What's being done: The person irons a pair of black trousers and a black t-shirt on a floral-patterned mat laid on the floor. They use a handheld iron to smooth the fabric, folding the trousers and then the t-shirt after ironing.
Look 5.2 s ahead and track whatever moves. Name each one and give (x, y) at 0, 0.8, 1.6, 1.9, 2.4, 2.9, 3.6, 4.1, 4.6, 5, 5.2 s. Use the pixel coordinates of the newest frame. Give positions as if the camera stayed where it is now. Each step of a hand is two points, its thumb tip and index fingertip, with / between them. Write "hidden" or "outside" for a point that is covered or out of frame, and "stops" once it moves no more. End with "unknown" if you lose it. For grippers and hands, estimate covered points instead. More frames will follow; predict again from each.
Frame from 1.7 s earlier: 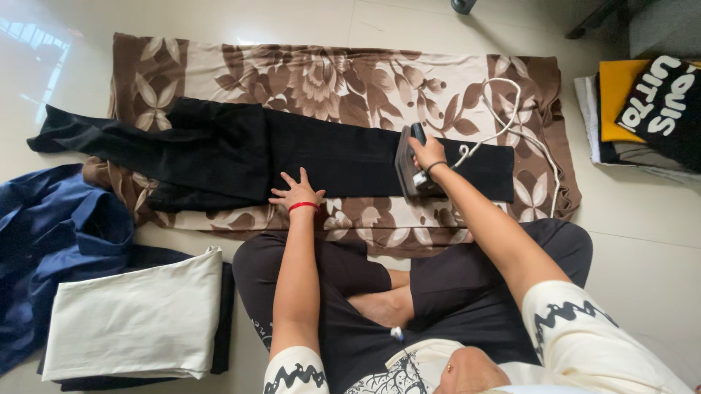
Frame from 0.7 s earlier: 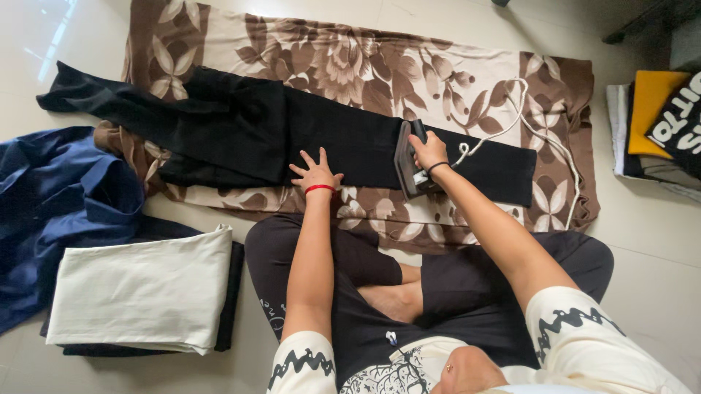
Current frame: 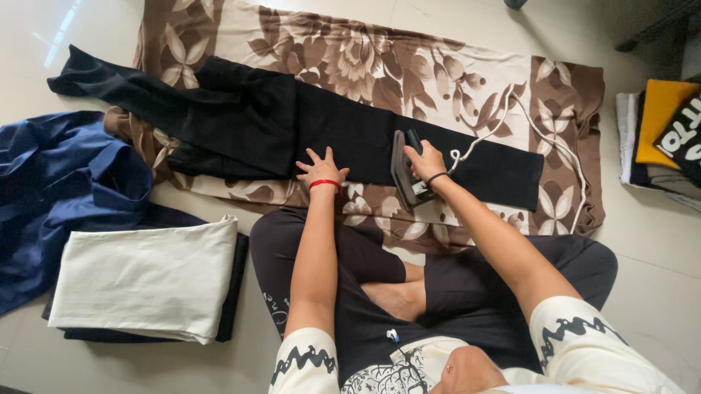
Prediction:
dark clothes iron with white cord: (413, 171) (400, 153) (378, 124) (391, 155) (370, 133) (370, 131) (350, 122) (354, 122) (341, 125) (316, 101) (306, 92)
black trousers: (315, 129) (315, 129) (303, 127) (304, 124) (304, 124) (305, 124) (299, 122) (300, 122) (297, 124) (301, 135) (301, 134)
left hand: (347, 172)/(327, 146) (295, 154)/(276, 137) (290, 144)/(296, 132) (285, 141)/(287, 127) (283, 143)/(284, 122) (279, 139)/(276, 120) (278, 133)/(273, 121) (273, 133)/(274, 118) stops
right hand: (405, 148)/(414, 153) (390, 130)/(400, 135) (366, 100)/(375, 104) (381, 137)/(391, 139) (358, 113)/(365, 115) (358, 111)/(367, 114) (334, 103)/(344, 103) (339, 104)/(348, 106) (325, 112)/(335, 111) (292, 85)/(302, 85) (281, 76)/(292, 76)

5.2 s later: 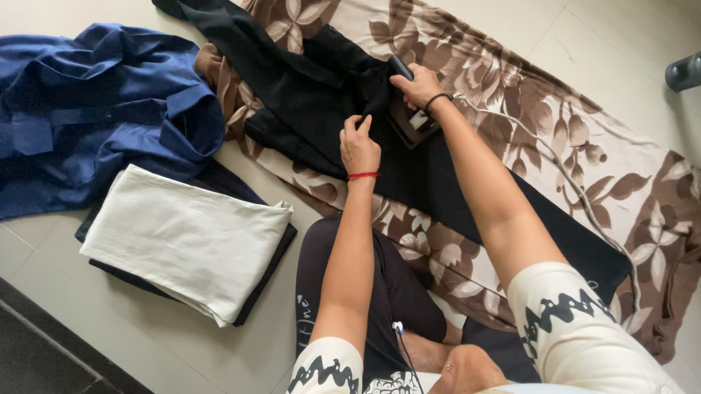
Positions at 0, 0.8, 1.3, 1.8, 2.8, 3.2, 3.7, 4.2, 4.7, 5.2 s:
dark clothes iron with white cord: (411, 105) (440, 173) (417, 159) (408, 168) (359, 168) (329, 165) (347, 177) (404, 207) (428, 167) (482, 200)
black trousers: (386, 147) (383, 130) (371, 128) (371, 124) (385, 136) stops
left hand: (366, 133)/(370, 117) (333, 135)/(336, 116) (339, 126)/(339, 113) (346, 111)/(346, 102) (272, 118)/(267, 102) (267, 117)/(262, 103) (277, 125)/(273, 111) (378, 148)/(384, 139) (375, 161)/(381, 157) (447, 197)/(452, 183)
right hand: (393, 79)/(403, 82) (430, 153)/(439, 157) (402, 142)/(415, 145) (391, 155)/(400, 153) (339, 164)/(348, 155) (308, 161)/(319, 155) (327, 174)/(341, 173) (399, 182)/(410, 182) (429, 136)/(439, 143) (492, 173)/(501, 180)

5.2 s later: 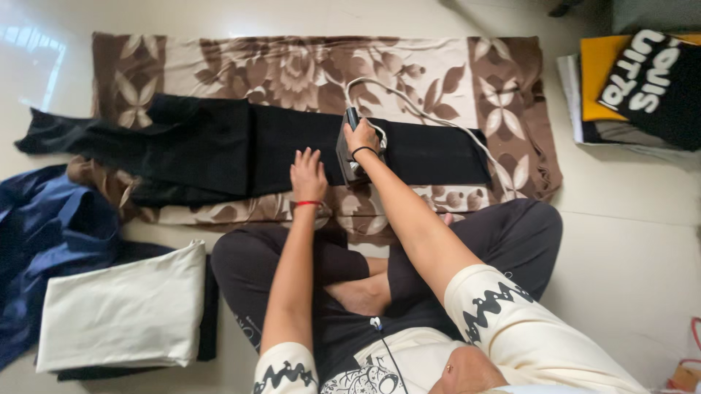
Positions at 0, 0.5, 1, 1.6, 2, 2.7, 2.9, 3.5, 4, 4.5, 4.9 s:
dark clothes iron with white cord: (355, 149) (420, 147) (493, 151) (527, 126) (523, 143) (455, 86) (454, 94) (464, 93) stops
black trousers: (274, 149) (274, 149) (274, 149) (274, 149) (274, 149) (274, 149) (274, 149) (274, 149) (286, 145) (301, 151) (307, 153)
left hand: (322, 164)/(318, 151) (349, 180)/(339, 161) (406, 186)/(403, 164) (421, 189)/(418, 168) (423, 189)/(421, 168) (419, 189)/(417, 169) (418, 190)/(416, 169) (348, 168)/(340, 153) (179, 171)/(169, 179) (242, 150)/(237, 161) (276, 171)/(272, 175)
right hand: (344, 124)/(359, 125) (418, 122)/(431, 123) (499, 127)/(511, 132) (576, 102)/(564, 109) (568, 111)/(563, 115) (454, 113)/(461, 101) (455, 116)/(464, 108) (455, 109)/(469, 93) (464, 126)/(484, 123) (397, 152)/(401, 150) (392, 156)/(394, 155)

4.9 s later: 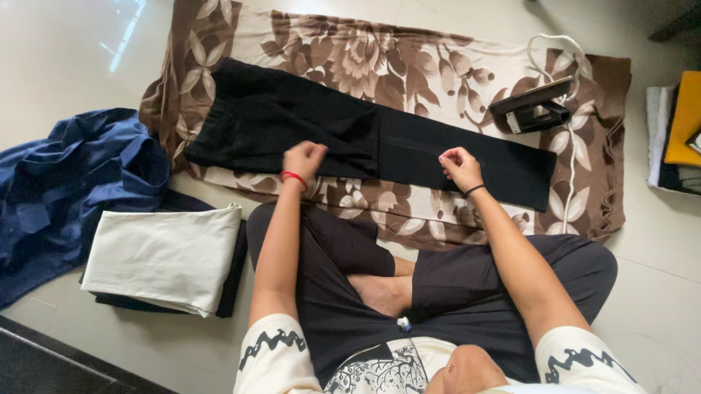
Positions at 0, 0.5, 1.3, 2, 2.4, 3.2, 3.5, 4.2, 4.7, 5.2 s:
dark clothes iron with white cord: (531, 107) (531, 107) (531, 107) (531, 107) (531, 107) (544, 108) (558, 98) (529, 175) stops
black trousers: (356, 138) (359, 139) (375, 137) (396, 148) (400, 144) (412, 147) stops
left hand: (322, 149)/(317, 152) (254, 139)/(228, 153) (347, 120)/(339, 121) (432, 186)/(435, 173) (402, 173)/(394, 152) (461, 208)/(466, 184) (460, 210)/(466, 188) stops
right hand: (440, 158)/(443, 158) (433, 159)/(436, 158) (462, 140)/(451, 148) (561, 165)/(569, 163) (576, 161)/(583, 163) (561, 124)/(578, 113) (567, 99)/(575, 98) (548, 141)/(552, 153) (554, 143)/(558, 155) (551, 142)/(551, 152)

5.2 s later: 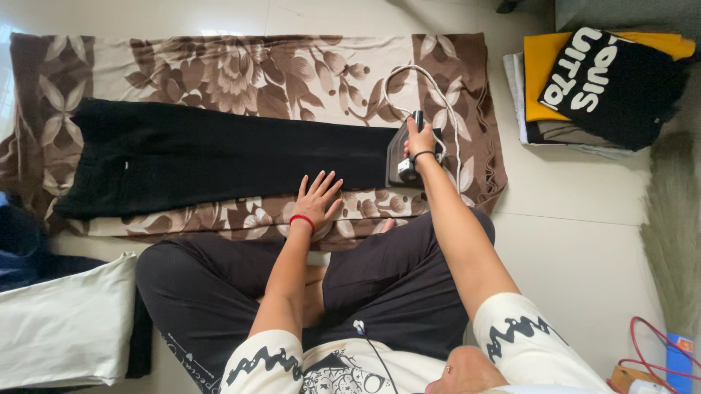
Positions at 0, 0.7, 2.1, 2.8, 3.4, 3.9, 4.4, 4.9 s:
dark clothes iron with white cord: (410, 153) (392, 152) (352, 152) (361, 143) (351, 154) (343, 143) (310, 146) (287, 158)
left hand: (340, 201)/(340, 180) (340, 202)/(339, 179) (375, 216)/(379, 202) (376, 129)/(352, 115) (359, 142)/(344, 118) (352, 130)/(337, 106) (316, 134)/(299, 109) (292, 148)/(278, 123)
right hand: (409, 119)/(414, 128) (386, 120)/(393, 130) (350, 116)/(351, 126) (426, 131)/(429, 131) (428, 133)/(432, 135) (441, 132)/(449, 136) stops

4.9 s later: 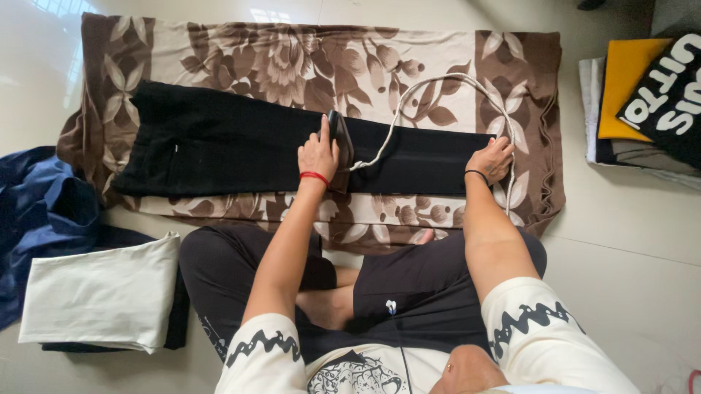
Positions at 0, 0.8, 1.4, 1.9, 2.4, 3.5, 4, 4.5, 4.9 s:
dark clothes iron with white cord: (329, 152) (276, 142) (274, 149) (277, 143) (281, 145) (262, 163) (243, 161) (231, 155) (216, 160)
left hand: (335, 142)/(323, 116) (276, 128)/(257, 104) (254, 152)/(236, 132) (172, 170)/(158, 170) (178, 186)/(166, 179) (139, 189)/(142, 190) (156, 183)/(147, 193) (158, 183)/(147, 194) (153, 186)/(146, 195)
right hand: (492, 138)/(498, 145) (493, 134)/(500, 140) (501, 131)/(513, 129) (276, 132)/(289, 110) (266, 130)/(272, 108) (249, 160)/(241, 138) (229, 160)/(222, 139) (214, 155)/(206, 134) (198, 157)/(188, 137)

